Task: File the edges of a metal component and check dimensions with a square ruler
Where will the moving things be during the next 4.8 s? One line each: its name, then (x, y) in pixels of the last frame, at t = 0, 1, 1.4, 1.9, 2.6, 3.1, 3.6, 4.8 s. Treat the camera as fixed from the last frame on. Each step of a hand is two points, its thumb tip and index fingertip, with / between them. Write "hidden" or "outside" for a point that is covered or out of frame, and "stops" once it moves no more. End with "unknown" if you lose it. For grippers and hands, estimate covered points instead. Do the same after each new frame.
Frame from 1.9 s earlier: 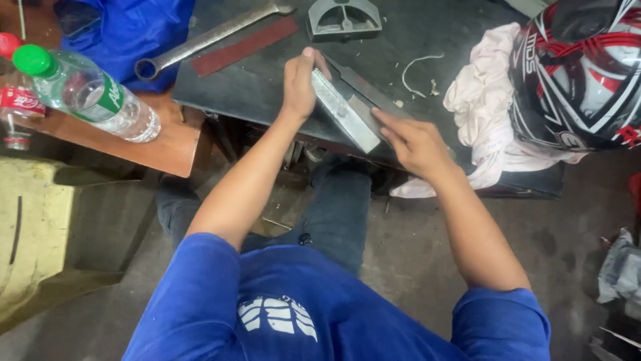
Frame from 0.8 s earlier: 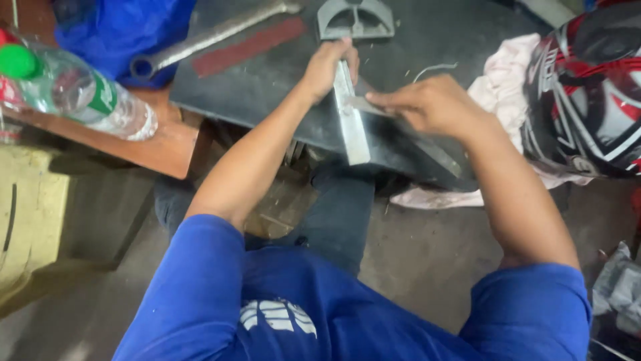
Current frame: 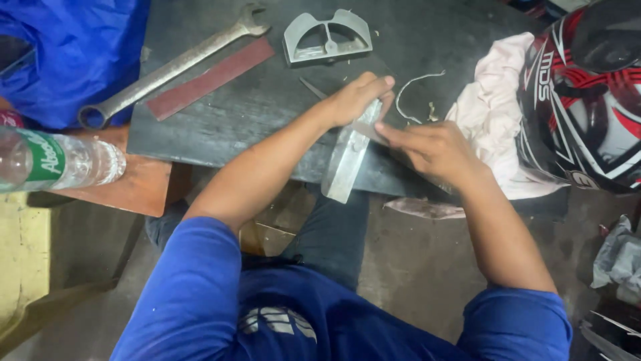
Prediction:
silver cast metal component: (351, 152) (351, 155) (353, 161) (354, 156) (354, 153) (351, 154) (358, 143) (365, 178)
flat metal hand file: (399, 143) (395, 154) (393, 159) (408, 151) (409, 151) (405, 145) (412, 166) (380, 220)
left hand: (396, 77)/(380, 120) (397, 82)/(382, 123) (402, 90)/(384, 129) (399, 82)/(384, 126) (400, 77)/(385, 122) (402, 80)/(385, 123) (385, 64)/(381, 111) (344, 191)/(353, 183)
right hand: (401, 145)/(381, 139) (394, 151)/(376, 149) (392, 155)/(375, 153) (412, 151)/(394, 150) (411, 153)/(392, 148) (420, 145)/(394, 139) (412, 163)/(408, 142) (375, 210)/(388, 186)

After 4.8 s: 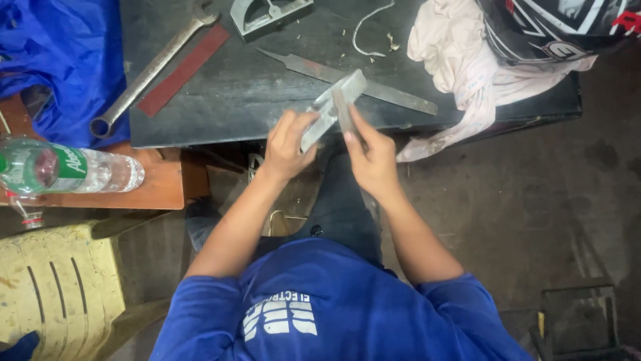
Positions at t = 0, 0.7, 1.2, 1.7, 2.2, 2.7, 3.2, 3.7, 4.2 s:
silver cast metal component: (330, 108) (316, 95) (313, 94) (314, 94) (318, 94) (315, 94) (316, 96) (313, 92) (331, 88)
flat metal hand file: (356, 142) (347, 130) (353, 137) (353, 136) (363, 146) (364, 138) (362, 137) (397, 162) (419, 160)
left hand: (317, 128)/(319, 114) (303, 115)/(296, 96) (312, 115)/(298, 94) (314, 114)/(300, 95) (312, 116)/(299, 99) (308, 115)/(296, 97) (313, 116)/(301, 97) (297, 115)/(297, 84) (313, 104)/(305, 88)
right hand: (349, 136)/(351, 108) (340, 122)/(331, 99) (337, 120)/(324, 102) (330, 117)/(317, 102) (337, 125)/(322, 107) (336, 117)/(318, 96) (341, 122)/(324, 105) (386, 160)/(391, 120) (404, 169)/(401, 157)

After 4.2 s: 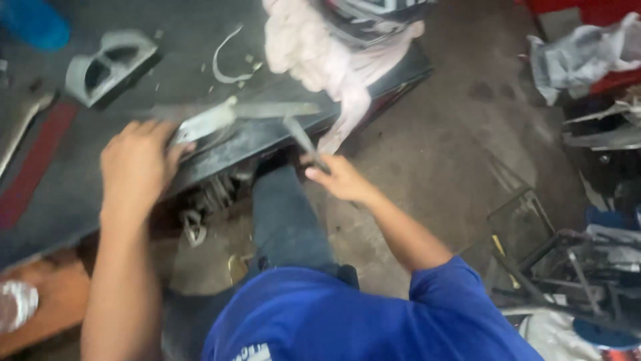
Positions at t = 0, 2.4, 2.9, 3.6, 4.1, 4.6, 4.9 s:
silver cast metal component: (203, 125) (165, 115) (156, 106) (143, 94) (180, 120) (177, 112) (172, 111)
flat metal hand file: (317, 158) hidden (279, 167) (268, 135) (226, 143) (289, 177) (254, 171)
left hand: (191, 147)/(176, 135) (175, 130)/(108, 119) unknown
right hand: (308, 171)/(303, 162) (567, 199)/(571, 188) (289, 179)/(284, 154) (274, 150)/(263, 131) (243, 149)/(220, 131) (295, 182)/(278, 165) (261, 181)/(255, 164)

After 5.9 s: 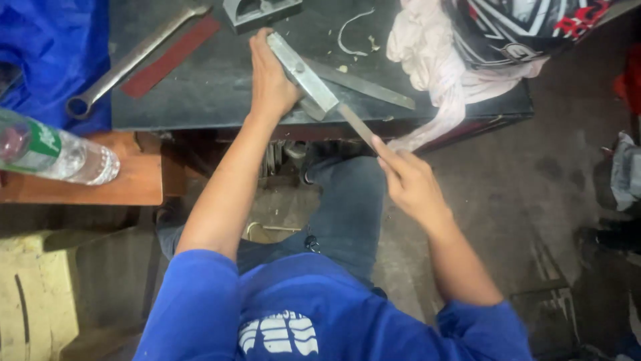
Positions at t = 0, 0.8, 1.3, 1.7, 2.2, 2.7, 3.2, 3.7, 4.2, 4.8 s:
silver cast metal component: (301, 72) (301, 73) (296, 71) (303, 72) (302, 72) (303, 79) (301, 82) stops
flat metal hand file: (379, 147) (337, 118) (313, 101) (332, 112) (328, 110) (394, 151) (377, 145) (370, 151) (364, 172) (354, 174)
left hand: (306, 70)/(270, 32) (300, 71)/(272, 32) (304, 77)/(271, 32) (302, 71)/(268, 32) (303, 76)/(269, 33) (305, 77)/(269, 33) (305, 74)/(269, 36) (311, 79)/(274, 38) (305, 78)/(271, 33) (318, 88)/(277, 34)
right hand: (383, 165)/(374, 141) (350, 133)/(330, 107) (330, 119)/(312, 92) (342, 131)/(325, 105) (336, 126)/(319, 101) (400, 165)/(391, 145) (376, 154)/(375, 136) (369, 159)/(373, 138) (362, 179)/(368, 161) (352, 171)/(353, 156)

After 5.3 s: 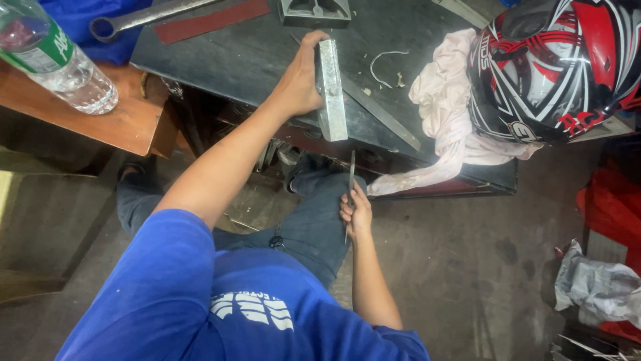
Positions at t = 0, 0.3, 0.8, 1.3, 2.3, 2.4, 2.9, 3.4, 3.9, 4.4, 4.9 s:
silver cast metal component: (332, 90) (331, 91) (331, 93) (331, 94) (331, 89) (333, 90) (326, 93) (326, 98) (318, 95) (315, 90) (318, 102)
flat metal hand file: (351, 194) (351, 194) (351, 193) (350, 193) (351, 193) (351, 194) (370, 197) (370, 165) (368, 169) (365, 177) (354, 180)
left hand: (348, 99)/(327, 38) (345, 97)/(327, 37) (349, 103)/(325, 33) (348, 106)/(330, 38) (351, 103)/(336, 39) (351, 103)/(337, 39) (336, 107)/(347, 39) (341, 113)/(335, 52) (327, 123)/(337, 58) (326, 114)/(339, 55) (323, 114)/(345, 61)
right hand: (351, 191)/(352, 178) (350, 191)/(354, 179) (350, 191)/(353, 178) (350, 192)/(354, 179) (349, 192)/(354, 178) (349, 192)/(355, 178) (367, 202)/(375, 180) (362, 176)/(375, 151) (361, 177)/(370, 154) (361, 186)/(370, 163) (350, 188)/(360, 166)

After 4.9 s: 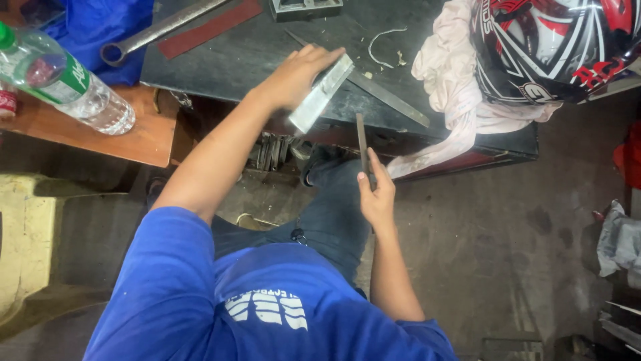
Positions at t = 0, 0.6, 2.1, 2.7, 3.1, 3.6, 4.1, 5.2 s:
silver cast metal component: (320, 93) (329, 107) (329, 117) (330, 110) stops
flat metal hand file: (366, 165) (353, 162) (343, 118) (342, 77) (342, 110) (338, 112) (344, 94) (341, 112)
left hand: (327, 105)/(342, 49) (344, 105)/(333, 52) (346, 102)/(333, 70) (338, 96)/(328, 61) (339, 97)/(326, 61) (343, 100)/(329, 63) (341, 96)/(329, 61) (341, 100)/(327, 58)
right hand: (362, 173)/(370, 151) (352, 168)/(356, 147) (344, 118)/(351, 94) (344, 60)/(345, 36) (344, 100)/(348, 77) (343, 108)/(347, 86) (346, 89)/(351, 65) (345, 99)/(351, 76)

